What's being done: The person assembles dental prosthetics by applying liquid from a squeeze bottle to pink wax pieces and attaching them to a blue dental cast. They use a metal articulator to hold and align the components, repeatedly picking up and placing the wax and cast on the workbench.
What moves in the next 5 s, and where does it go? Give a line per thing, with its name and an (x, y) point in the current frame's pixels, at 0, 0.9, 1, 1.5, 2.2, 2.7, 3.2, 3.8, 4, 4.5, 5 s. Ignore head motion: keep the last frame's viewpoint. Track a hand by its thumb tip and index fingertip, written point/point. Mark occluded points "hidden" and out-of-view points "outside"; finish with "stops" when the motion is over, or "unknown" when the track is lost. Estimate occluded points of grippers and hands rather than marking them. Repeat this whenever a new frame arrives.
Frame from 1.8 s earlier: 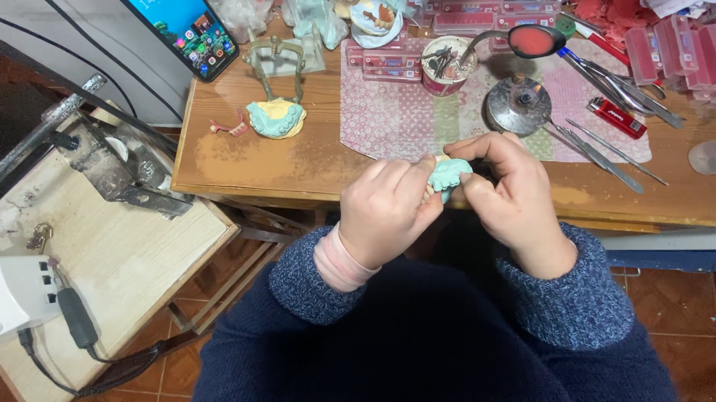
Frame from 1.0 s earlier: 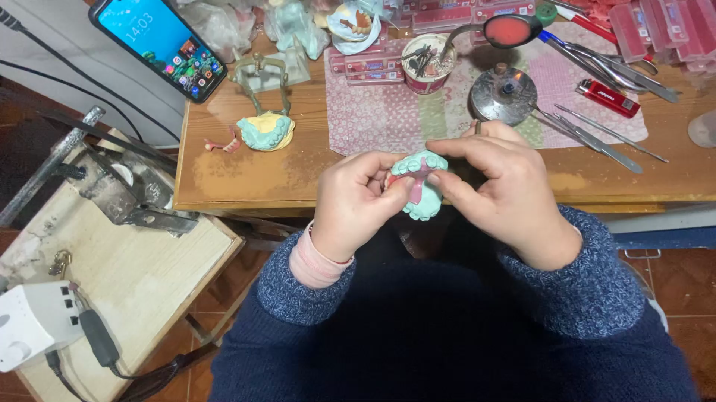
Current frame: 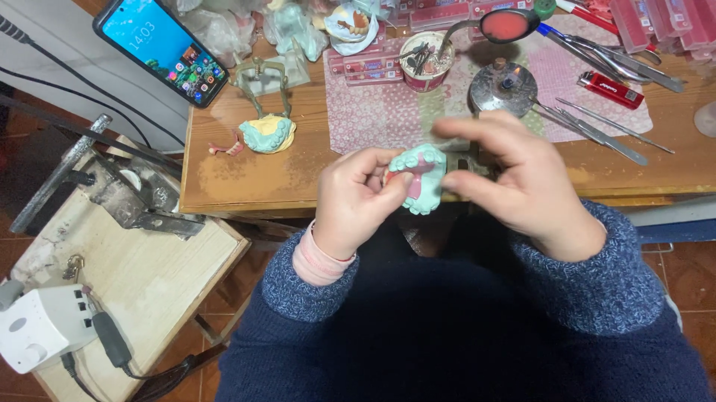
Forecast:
blue upper dental cast with pink wax plate on articulator arm: (422, 179) (437, 177) (440, 180) (456, 189) (461, 193) (462, 204) (462, 204) (464, 199) (467, 200) stops
left hand: (407, 175)/(406, 157) (421, 187)/(400, 134) (427, 221)/(395, 149) (430, 210)/(448, 199) (434, 219)/(459, 207) (434, 230)/(463, 220) (434, 232)/(463, 221) (439, 229)/(466, 219) (439, 225)/(466, 206) (446, 220)/(464, 203) (451, 216)/(466, 191)
right hand: (445, 181)/(447, 130) (484, 164)/(489, 110) (493, 160)/(490, 108) (502, 160)/(482, 115) (505, 164)/(483, 122) (504, 174)/(481, 128) (503, 173)/(477, 130) (500, 168)/(476, 127) (501, 167)/(475, 128) (502, 167)/(475, 129) (507, 163)/(480, 125)

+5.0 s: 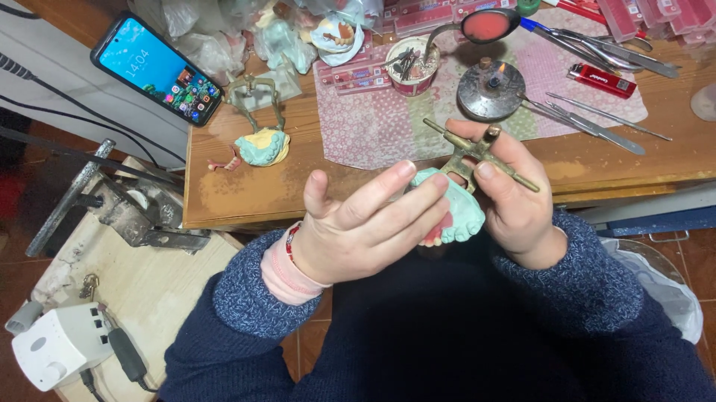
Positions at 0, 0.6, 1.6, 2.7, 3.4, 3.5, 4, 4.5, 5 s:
blue upper dental cast with pink wax plate on articulator arm: (453, 203) (455, 200) (450, 183) (420, 190) (395, 180) (397, 179) (404, 181) stops
left hand: (432, 220)/(444, 196) (430, 229)/(459, 211) (422, 203)/(439, 180) (411, 197)/(418, 161) (390, 194)/(380, 157) (391, 194)/(381, 156) (399, 200)/(383, 151) stops
right hand: (486, 164)/(459, 127) (494, 160)/(467, 123) (474, 148)/(445, 120) (467, 201)/(485, 134) (404, 194)/(405, 143) (407, 194)/(406, 149) (414, 196)/(409, 154) (417, 198)/(414, 156) (423, 191)/(422, 161)

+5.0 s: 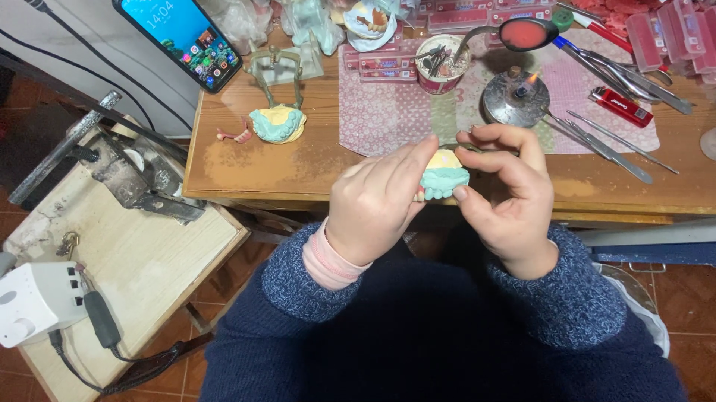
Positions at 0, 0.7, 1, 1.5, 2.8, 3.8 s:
blue upper dental cast with pink wax plate on articulator arm: (443, 176) (446, 180) (435, 165) (425, 168) (401, 154) (249, 148)
left hand: (429, 190)/(431, 135) (433, 179)/(441, 126) (441, 179)/(413, 118) (432, 176)/(415, 144) (413, 172)/(410, 131) (273, 170)/(239, 123)
right hand: (455, 187)/(460, 157) (441, 197)/(453, 147) (443, 189)/(453, 141) (434, 194)/(445, 141) (432, 189)/(448, 110) (315, 206)/(329, 128)

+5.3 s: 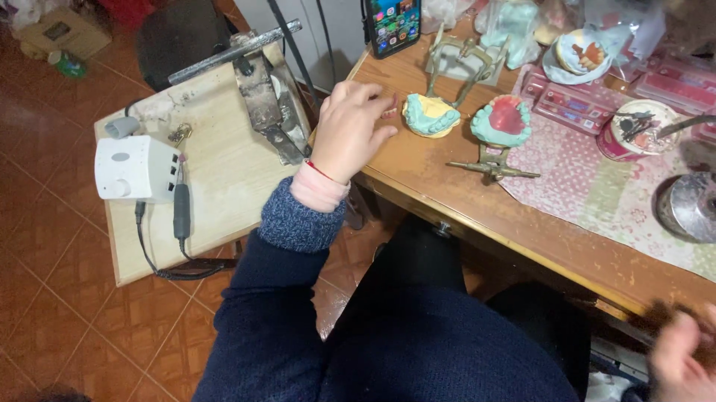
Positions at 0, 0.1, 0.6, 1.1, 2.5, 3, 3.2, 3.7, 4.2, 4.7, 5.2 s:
blue and yellow lower dental cast on articulator frame: (431, 113) (431, 113) (431, 113) (444, 121) (396, 150) (578, 210) (615, 222) (614, 227) (616, 229) (623, 230) (624, 230)
small pink wax partial denture: (389, 109) (393, 106) (437, 124) (431, 129) (401, 168) (590, 229) (631, 239) (620, 242) stops
left hand: (392, 131)/(390, 103) (392, 123)/(388, 110) (431, 132)/(433, 118) (431, 141)/(431, 124) (405, 176)/(396, 162) (576, 241)/(576, 221) (613, 251)/(616, 232) (595, 250)/(612, 218) (587, 249)/(608, 229) (590, 253)/(624, 207) (597, 257)/(632, 210)
right hand: (648, 313)/(671, 306) (642, 298)/(663, 291) (620, 270)/(632, 265) (619, 269)/(631, 263) (482, 172)/(489, 141) (628, 246)/(671, 215) (637, 258)/(692, 224) (617, 261)/(630, 244) (614, 259)/(627, 246) (615, 266)/(674, 220) (612, 261)/(700, 211)

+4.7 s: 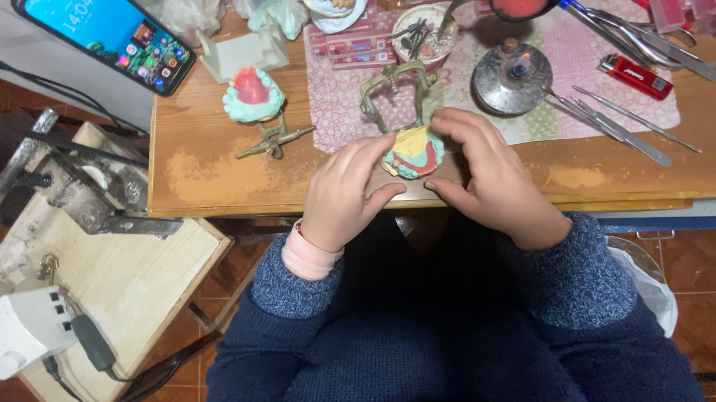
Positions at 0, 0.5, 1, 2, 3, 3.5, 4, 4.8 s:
small pink wax partial denture: (415, 166) (415, 166) (425, 158) (409, 55) (435, 80) stops
translucent squeeze bottle with nozzle: hidden hidden hidden outside (481, 139) (467, 136) (479, 135) (468, 138)
left hand: (400, 187)/(391, 136) (407, 187)/(396, 135) (425, 177)/(424, 154) (392, 72)/(404, 71) (415, 102)/(419, 85) (413, 103)/(416, 90) (409, 98)/(417, 88) (407, 96)/(418, 87)
right hand: (428, 184)/(437, 122) (430, 178)/(452, 101) (429, 176)/(446, 98) (714, 110)/outside (462, 176)/(484, 114) (449, 161)/(476, 113) (460, 156)/(485, 116) (451, 157)/(475, 121)

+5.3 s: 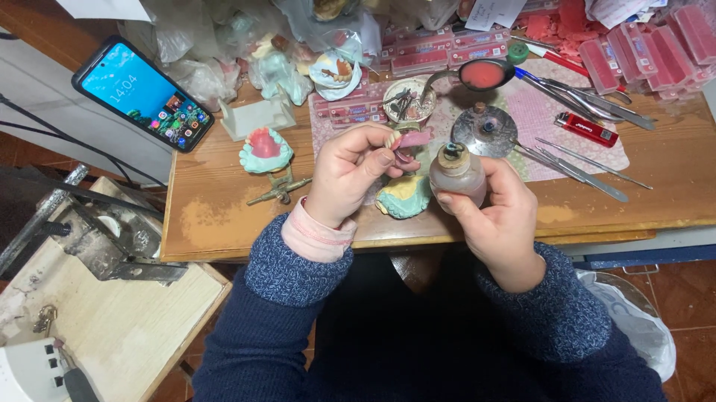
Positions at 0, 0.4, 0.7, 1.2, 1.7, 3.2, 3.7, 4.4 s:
small pink wax partial denture: (409, 142) (414, 146) (413, 146) (411, 146) (410, 146) (390, 132) (387, 135) (415, 204)
translucent squeeze bottle with nozzle: (458, 179) (444, 182) (451, 178) (454, 178) (440, 187) (674, 163) (666, 166) (650, 172)
left hand: (389, 151)/(399, 145) (395, 159)/(400, 148) (395, 159)/(401, 149) (390, 156)/(399, 147) (392, 157)/(398, 148) (377, 136)/(380, 134) (376, 136)/(377, 138) (415, 219)/(405, 209)
right hand: (442, 194)/(457, 166) (432, 201)/(444, 167) (438, 197)/(450, 165) (441, 195)/(453, 166) (430, 204)/(443, 173) (676, 162)/(681, 146) unknown

